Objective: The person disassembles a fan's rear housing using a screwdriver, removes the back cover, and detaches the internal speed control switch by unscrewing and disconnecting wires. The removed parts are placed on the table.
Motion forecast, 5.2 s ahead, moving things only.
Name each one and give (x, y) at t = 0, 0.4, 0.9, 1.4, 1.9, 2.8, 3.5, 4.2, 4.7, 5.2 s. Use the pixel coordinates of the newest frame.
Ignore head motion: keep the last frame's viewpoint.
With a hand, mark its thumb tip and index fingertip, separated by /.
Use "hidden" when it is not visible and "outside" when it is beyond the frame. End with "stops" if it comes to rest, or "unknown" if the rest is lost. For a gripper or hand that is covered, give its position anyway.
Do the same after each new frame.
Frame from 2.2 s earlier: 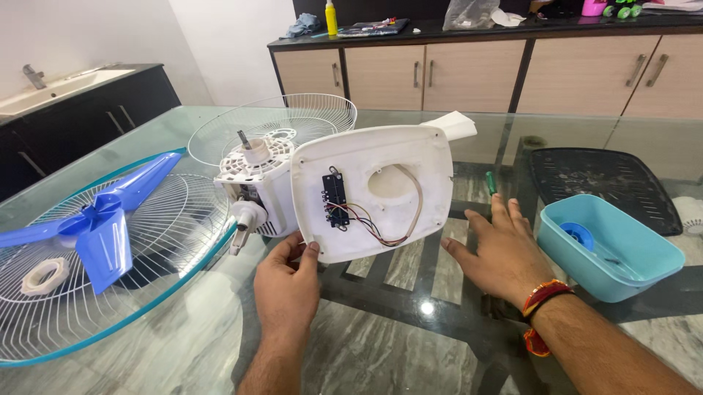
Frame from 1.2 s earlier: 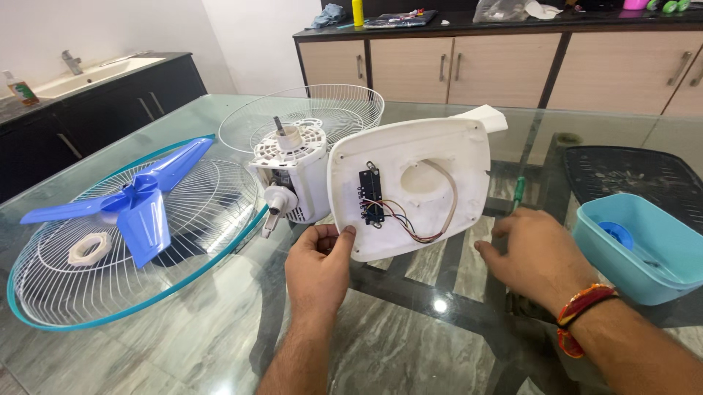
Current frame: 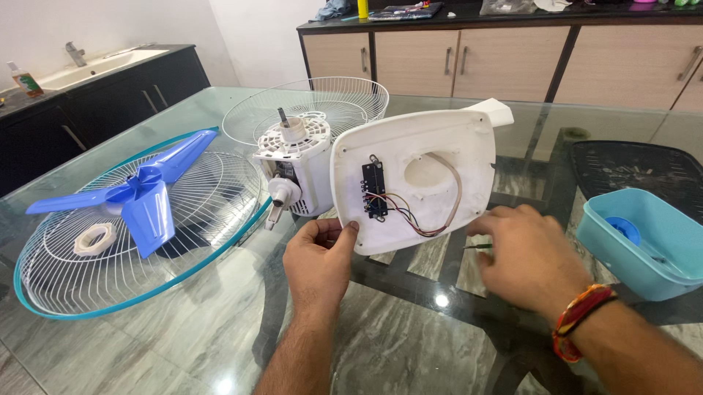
white plastic fan base: (413, 180) (419, 184) (439, 192) (451, 195) (445, 199) (439, 196) stops
green screwdriver: (483, 247) (466, 245) (474, 240) hidden hidden (459, 261) (459, 257) hidden hidden (475, 243)
black speed switch with blue buttons: (375, 189) (380, 193) (407, 204) (418, 211) (404, 211) (395, 214) (400, 212) (398, 212) stops
left hand: (352, 226)/(344, 230) (360, 227)/(355, 215) (398, 242)/(382, 237) (407, 262)/(390, 248) (383, 245)/(375, 236) (388, 243)/(366, 202) (407, 249)/(389, 219) (387, 243)/(380, 207) (376, 247)/(377, 215) (394, 253)/(380, 232)
right hand: (483, 256)/(473, 235) (468, 247)/(456, 238) (450, 242)/(445, 223) (424, 244)/(434, 212) (447, 241)/(446, 223) (431, 253)/(427, 218) (434, 251)/(428, 219) (437, 245)/(435, 220) (446, 242)/(440, 221) (464, 250)/(440, 217)

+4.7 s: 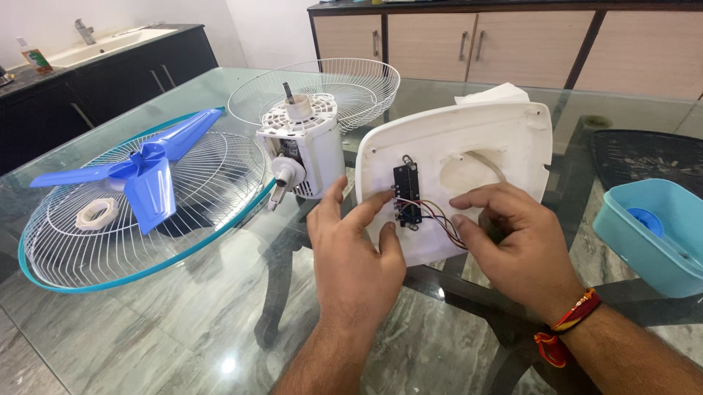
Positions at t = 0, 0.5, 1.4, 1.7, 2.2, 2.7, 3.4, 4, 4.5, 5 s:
white plastic fan base: (454, 180) (452, 178) (446, 177) (448, 176) (482, 172) (491, 175) (485, 177) (481, 177) stops
green screwdriver: hidden (494, 229) (486, 221) (480, 205) (477, 180) (486, 184) (508, 184) (502, 187) (506, 187) (498, 178)
black speed switch with blue buttons: (408, 194) (406, 194) (398, 193) (400, 189) (443, 195) (466, 198) (452, 198) (446, 196) stops
left hand: (387, 231)/(389, 198) (405, 238)/(391, 217) (396, 227)/(383, 213) (386, 215)/(369, 188) (422, 222)/(393, 167) (467, 248)/(436, 179) (431, 235)/(409, 175) (419, 227)/(400, 169) stops
right hand: (460, 228)/(455, 207) (479, 237)/(454, 202) (475, 230)/(451, 206) (465, 218)/(468, 175) (489, 192)/(478, 175) (501, 186)/(476, 179) (502, 187)/(500, 176) (498, 192)/(495, 179) (491, 184)/(493, 169) (497, 175)/(494, 178)

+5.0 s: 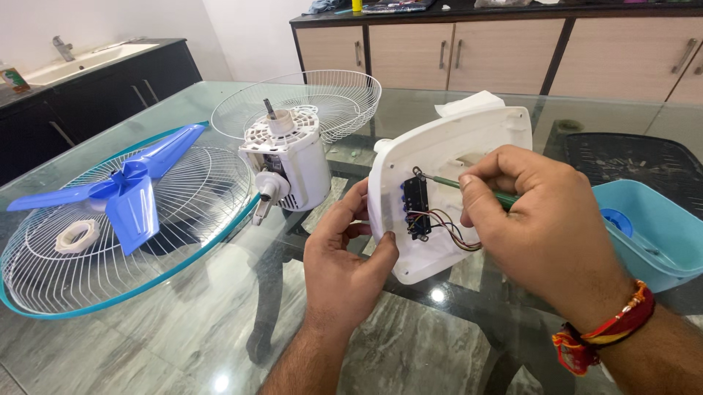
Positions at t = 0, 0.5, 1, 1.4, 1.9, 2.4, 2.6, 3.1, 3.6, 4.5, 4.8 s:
white plastic fan base: (447, 187) (445, 189) (443, 191) (437, 192) (435, 190) (434, 190) (436, 191) (435, 191) (436, 190) (424, 189) (420, 186)
green screwdriver: (466, 188) (464, 193) (457, 197) (451, 196) (449, 195) (452, 191) (455, 194) (456, 194) (459, 193) (442, 281) (428, 268)
black speed switch with blue buttons: (416, 206) (413, 209) (410, 209) (403, 208) (401, 208) (400, 208) (402, 209) (403, 208) (403, 208) (384, 204) (381, 202)
left hand: (389, 239)/(372, 180) (385, 240)/(374, 179) (379, 239)/(369, 181) (373, 237)/(358, 181) (373, 235)/(353, 178) (372, 235)/(354, 181) (373, 234)/(352, 180) (373, 235)/(356, 180) (373, 236)/(354, 178) (352, 226)/(341, 188) (352, 225)/(348, 194)
right hand: (464, 184)/(462, 187) (453, 191)/(452, 187) (450, 208)/(441, 192) (449, 193)/(454, 198) (443, 203)/(435, 185) (450, 204)/(439, 190) (451, 206)/(437, 188) (449, 201)/(445, 186) (452, 201)/(448, 174) (440, 292)/(433, 280) (429, 264)/(429, 252)

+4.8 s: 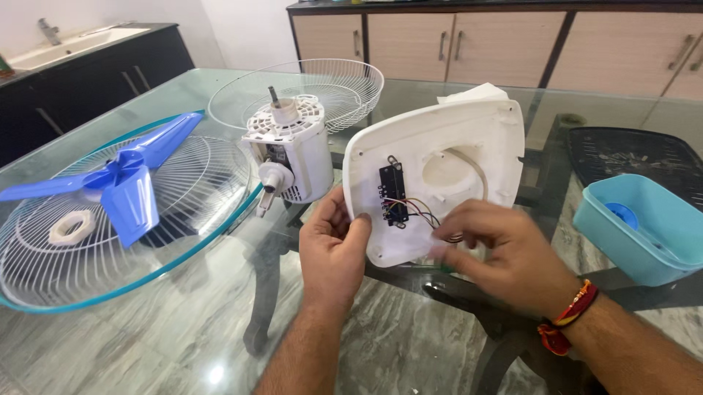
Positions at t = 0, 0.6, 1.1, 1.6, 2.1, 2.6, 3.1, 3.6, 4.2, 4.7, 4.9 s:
right hand: (441, 256)/(441, 244) (409, 176)/(416, 164) (402, 165)/(409, 160) (403, 160)/(408, 153) (400, 164)/(404, 154) (418, 158)/(435, 123) (417, 160)/(434, 120) (411, 164)/(429, 121) (420, 157)/(445, 100) (416, 170)/(409, 156) (414, 159)/(404, 148)

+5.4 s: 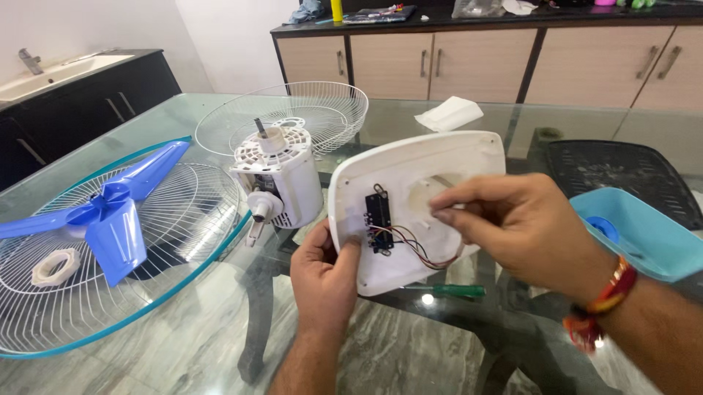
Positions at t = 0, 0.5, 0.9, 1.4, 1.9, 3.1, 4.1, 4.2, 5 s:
white plastic fan base: (416, 208) (419, 211) (435, 209) (412, 208) (416, 207) (439, 208) (423, 208) stops
black speed switch with blue buttons: (379, 222) (379, 225) (392, 222) (374, 221) (378, 219) (399, 218) (420, 223) (430, 224) (451, 219)
small metal screw: (432, 212) (485, 244) (496, 233) (618, 212) hidden hidden hidden hidden hidden
left hand: (356, 236)/(354, 219) (355, 244)/(354, 220) (361, 234)/(316, 194) (361, 238)/(355, 221) (365, 236)/(359, 221) (378, 246)/(376, 223) (358, 232)/(346, 223) (355, 234)/(344, 227) (341, 242)/(301, 200)
right hand: (448, 224)/(434, 212) (499, 244)/(484, 245) (512, 231)/(493, 229) (619, 215)/(619, 213) (608, 202)/(603, 190) (386, 227)/(403, 217) (435, 221)/(419, 213) (452, 219)/(428, 208) (476, 210)/(446, 200)

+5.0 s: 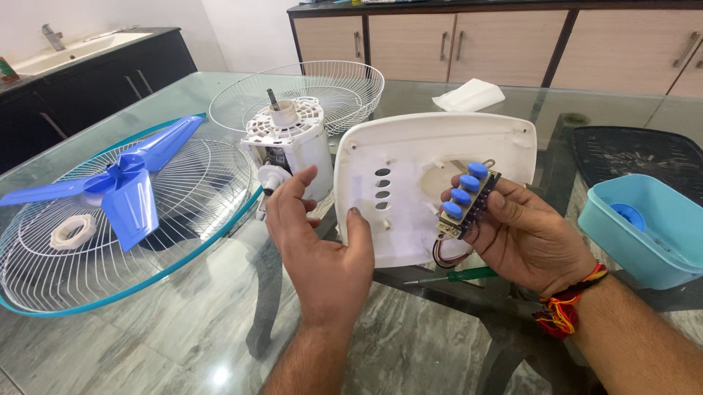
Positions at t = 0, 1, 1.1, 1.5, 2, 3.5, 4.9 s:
black speed switch with blue buttons: (467, 201) (432, 192) (425, 192) (413, 186) (412, 192) (413, 185) (414, 184)
left hand: (352, 218)/(313, 173) (415, 225)/(413, 187) (407, 217)/(403, 182) (384, 208)/(386, 179) (398, 208)/(400, 181) (413, 220)/(412, 182) (401, 226)/(420, 189)
right hand: (494, 193)/(463, 181) (463, 191)/(436, 187) (461, 193)/(436, 188) (437, 209)/(431, 187) (435, 205)/(432, 198) (444, 204)/(432, 193) (438, 199)/(430, 196)

